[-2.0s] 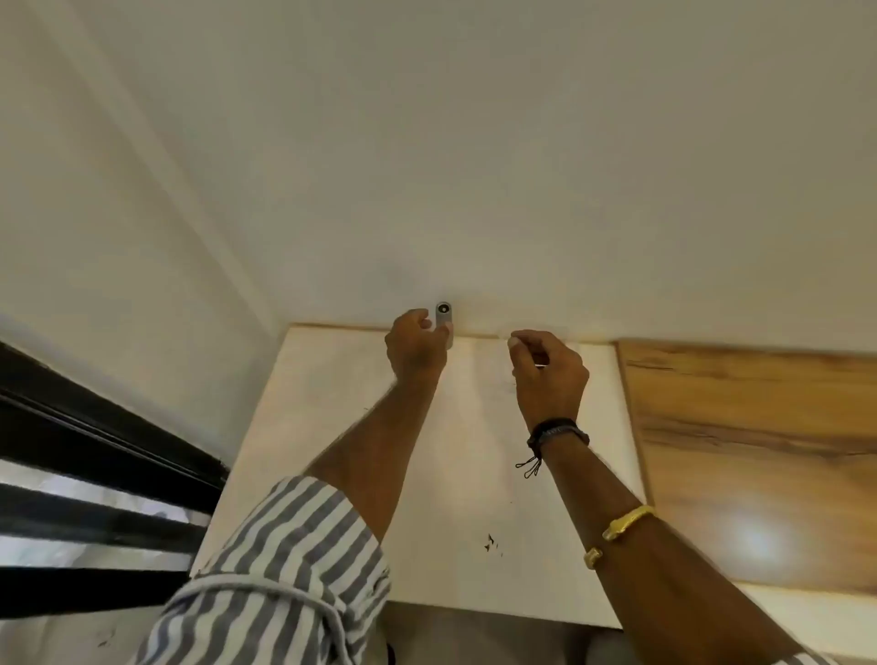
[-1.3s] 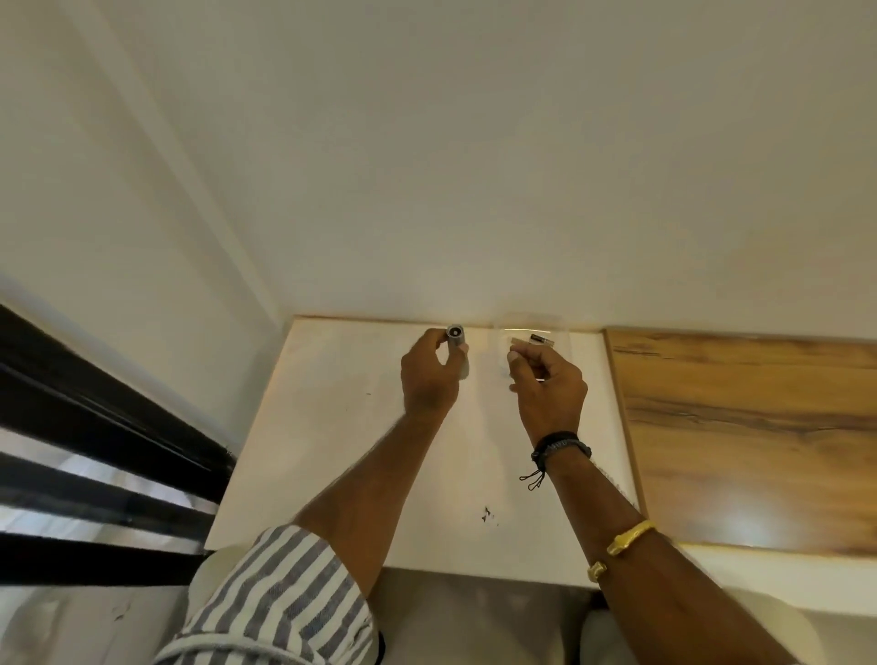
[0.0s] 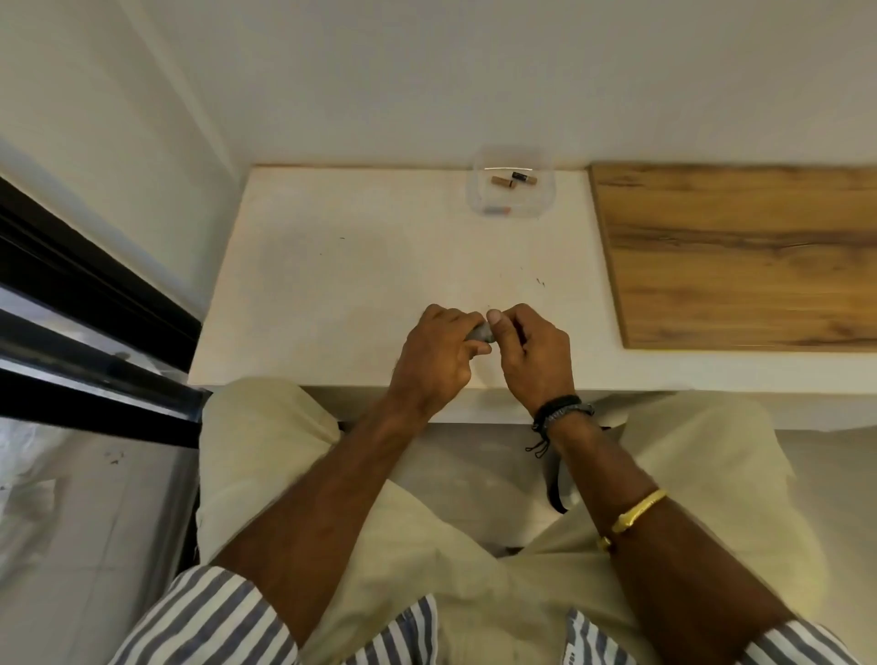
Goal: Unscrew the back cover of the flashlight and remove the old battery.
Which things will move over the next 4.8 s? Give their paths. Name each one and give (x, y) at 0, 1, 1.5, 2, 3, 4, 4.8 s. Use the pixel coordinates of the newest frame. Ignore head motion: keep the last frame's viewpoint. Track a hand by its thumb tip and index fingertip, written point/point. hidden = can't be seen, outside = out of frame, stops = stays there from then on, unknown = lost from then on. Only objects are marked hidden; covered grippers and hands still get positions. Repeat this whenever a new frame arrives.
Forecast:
silver flashlight body: (476, 332) (465, 343) (466, 343) (467, 345) (464, 343) (466, 344) (454, 329)
silver flashlight end cap: (492, 329) (485, 340) (485, 339) (485, 342) (482, 337) (486, 341) (532, 296)
left hand: (480, 335)/(479, 329) (470, 345)/(470, 338) (470, 347)/(470, 339) (471, 349)/(470, 339) (467, 346)/(467, 334) (468, 347)/(468, 337) (460, 336)/(461, 320)
right hand: (494, 312)/(496, 332) (486, 331)/(486, 332) (485, 335)/(485, 330) (485, 336)/(485, 333) (478, 334)/(481, 314) (486, 343)/(484, 328) (527, 298)/(536, 293)

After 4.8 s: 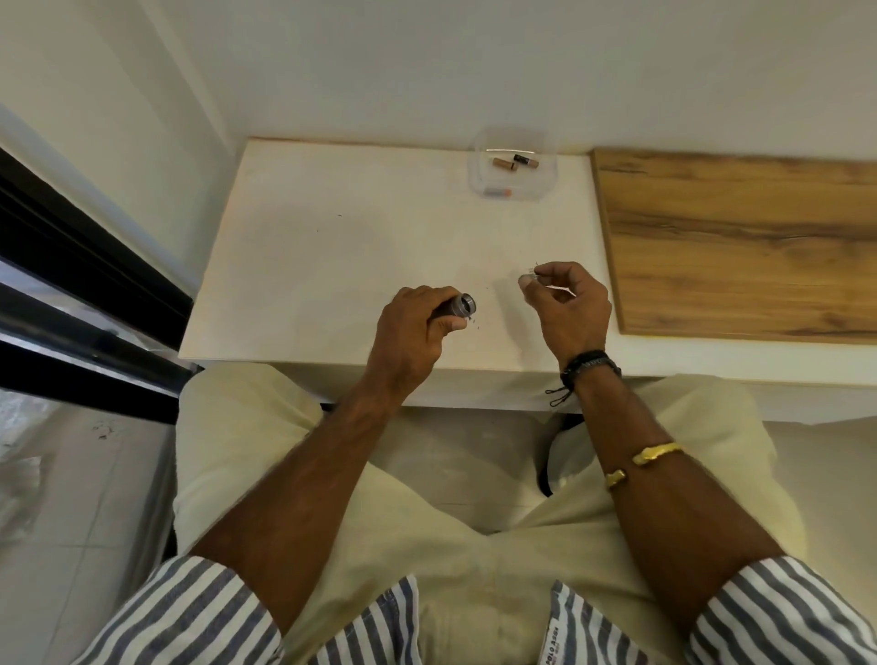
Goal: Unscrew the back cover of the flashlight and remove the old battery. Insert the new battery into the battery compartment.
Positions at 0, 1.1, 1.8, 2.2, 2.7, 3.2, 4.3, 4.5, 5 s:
silver flashlight body: (452, 307) (462, 315) (462, 305) (429, 259) stops
black battery holder: hidden (486, 321) (485, 314) (496, 292) (495, 282) (497, 281) (469, 324) stops
copper-colored battery: hidden hidden (487, 314) (499, 290) (499, 281) (501, 280) hidden hidden hidden
left hand: (457, 315)/(458, 299) (442, 311)/(466, 299) (453, 301)/(464, 288) (434, 268)/(430, 254) (431, 257)/(425, 238) (426, 255)/(411, 223) (458, 321)/(460, 302) (457, 326)/(461, 306) (464, 321)/(465, 302)
right hand: (525, 279)/(535, 274) (486, 308)/(472, 308) (494, 311)/(488, 309) (510, 297)/(505, 294) (510, 292)/(506, 288) (513, 292)/(508, 287) (474, 322)/(471, 321) (475, 327)/(471, 326) (481, 324)/(482, 317)

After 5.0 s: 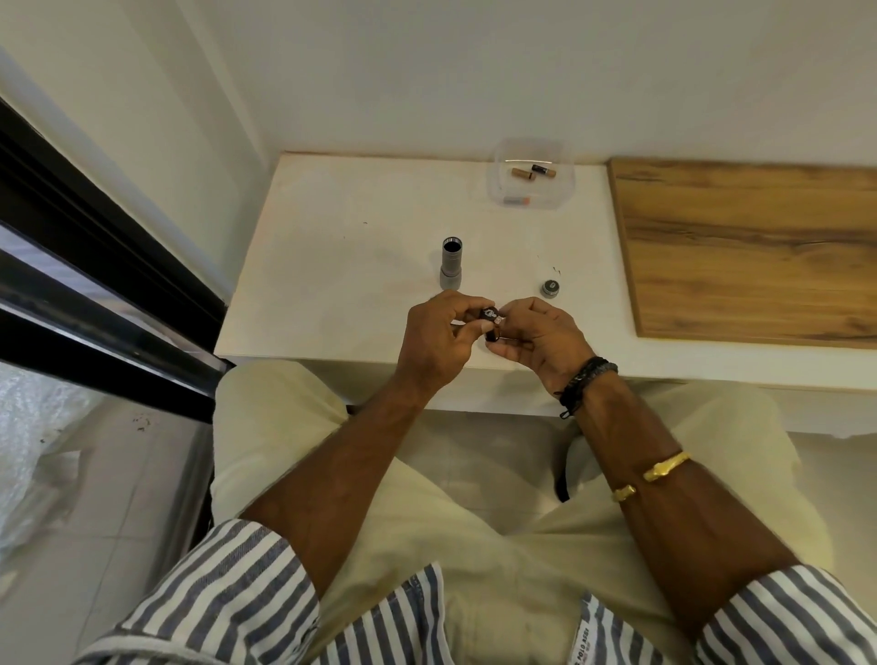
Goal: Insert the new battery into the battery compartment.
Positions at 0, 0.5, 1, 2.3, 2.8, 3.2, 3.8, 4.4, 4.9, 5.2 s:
black battery holder: (491, 324) (486, 316) (475, 314) (483, 316) (479, 325) (477, 333) (473, 328) (482, 325) stops
copper-colored battery: hidden (497, 314) (565, 281) hidden (561, 286) stops
copper-colored battery: hidden hidden hidden (486, 316) (484, 323) (484, 331) (486, 323) (487, 316) (566, 280) (571, 287)
left hand: (483, 319)/(484, 302) (479, 310)/(476, 295) (464, 299)/(472, 299) (477, 307)/(489, 296) (475, 311)/(480, 306) stops
right hand: (500, 323)/(500, 317) (500, 305)/(499, 307) (571, 292)/(574, 286) (537, 291)/(532, 284) (495, 329)/(489, 312) (490, 339)/(485, 320) (491, 331)/(477, 324) (496, 320)/(496, 318) (569, 287)/(571, 288) (576, 292)/(578, 293)

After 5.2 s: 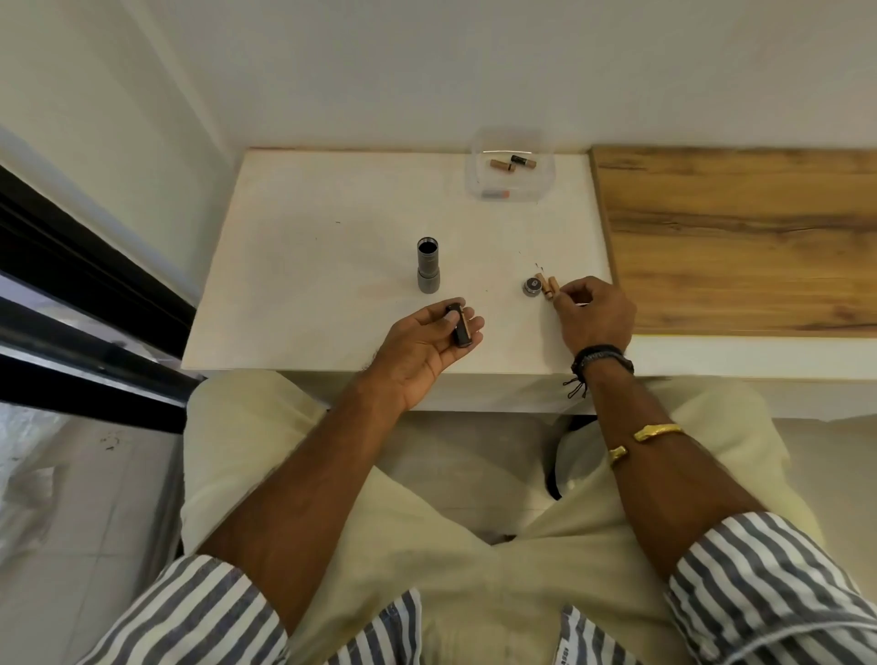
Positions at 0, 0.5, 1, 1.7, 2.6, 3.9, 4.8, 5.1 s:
black battery holder: (459, 324) (464, 321) (466, 324) (471, 325) (468, 326) (479, 307) (480, 293) (479, 291)
copper-colored battery: hidden (467, 321) (473, 327) (477, 330) (475, 314) (560, 291) stops
left hand: (455, 320)/(465, 311) (455, 318)/(467, 300) (459, 324)/(463, 304) (464, 328)/(469, 305) (462, 319)/(460, 301) (470, 305)/(476, 293) (472, 290)/(476, 280) (469, 287)/(474, 278)
right hand: (559, 290)/(561, 291) (552, 291)/(550, 291) (472, 317)/(473, 315) (474, 325)/(478, 318) (473, 312)/(476, 308) (564, 297)/(566, 294) (502, 154)/(503, 149) (501, 160)/(510, 155)

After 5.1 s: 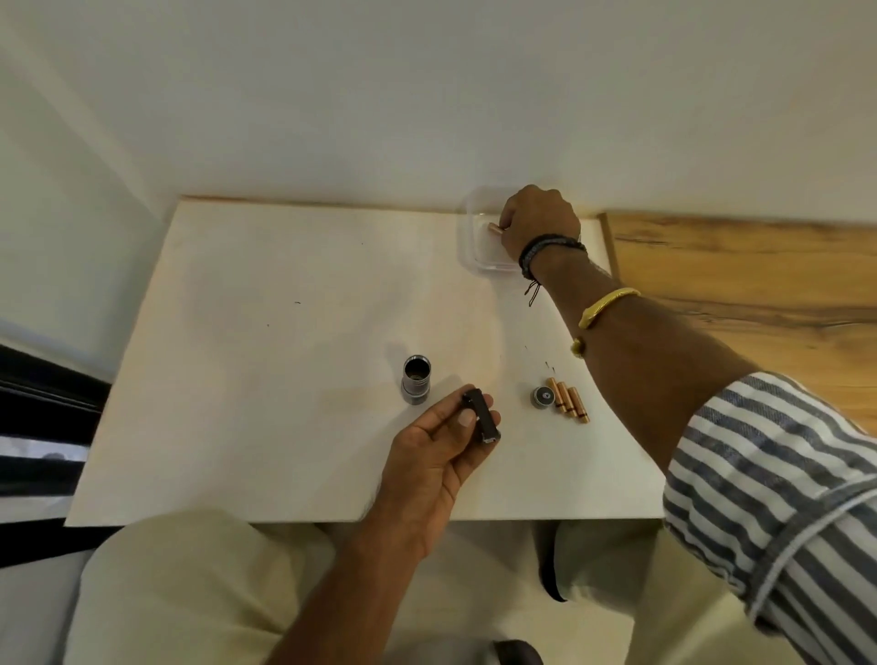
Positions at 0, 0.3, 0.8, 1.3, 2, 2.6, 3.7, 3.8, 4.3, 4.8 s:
black battery holder: (481, 415) (481, 414) (481, 442) (478, 471) (473, 486) (476, 479) (472, 442) (475, 436) (466, 414) (471, 414)
copper-colored battery: (496, 229) (507, 230) (512, 423) (497, 472) (479, 488) (482, 486) hidden hidden hidden hidden
grey and orange battery: (496, 265) (496, 265) (496, 265) (496, 265) (496, 265) (496, 265) (496, 265) (496, 265) (504, 248) (512, 228)
left hand: (469, 416)/(473, 392) (472, 417)/(476, 390) (473, 440)/(485, 427) (473, 471)/(477, 443) (470, 478)/(474, 450) (473, 468)/(479, 450) (469, 434)/(477, 421) (466, 430)/(478, 419) (455, 414)/(471, 400) (466, 418)/(468, 390)
right hand: (502, 226)/(511, 218) (512, 233)/(511, 232) (529, 441)/(527, 420) (510, 471)/(523, 455) (492, 479)/(484, 458) (491, 478)/(492, 463) (530, 334)/(531, 334) (536, 289)/(535, 289) (500, 249)/(490, 256) (519, 233)/(508, 225)

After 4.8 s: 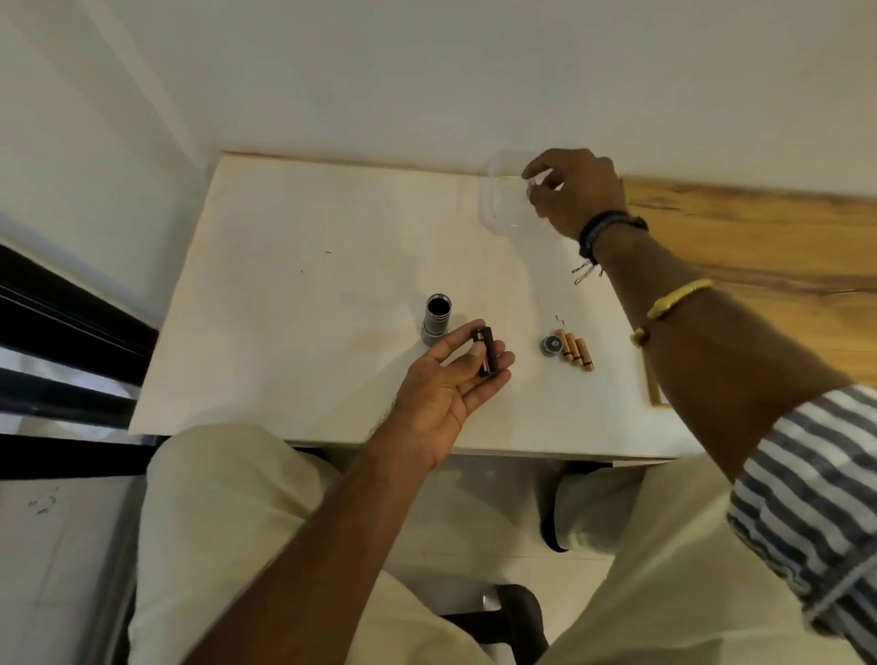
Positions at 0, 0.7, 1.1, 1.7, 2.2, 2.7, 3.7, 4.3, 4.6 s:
black battery holder: (486, 351) (489, 389) (490, 412) (489, 415) (495, 394) (480, 363) (485, 354) (478, 379) (486, 396)
grey and orange battery: (532, 185) (515, 386) (503, 404) (493, 413) (497, 386) (471, 352) hidden hidden hidden
black and copper battery: (548, 193) (548, 193) (548, 193) (548, 193) (548, 193) (548, 193) (547, 190) (501, 380) (499, 402)
left hand: (482, 353)/(484, 331) (488, 380)/(488, 365) (489, 400)/(489, 383) (490, 406)/(489, 390) (491, 389)/(498, 379) (475, 361)/(484, 353) (478, 354)/(499, 345) (468, 383)/(480, 360) (478, 399)/(492, 374)
right hand: (538, 189)/(527, 182) (524, 400)/(521, 381) (517, 401)/(528, 394) (510, 409)/(502, 392) (516, 384)/(519, 375) (563, 230)/(561, 223) (555, 200)/(545, 190) (524, 397)/(510, 380) (520, 411)/(506, 396)

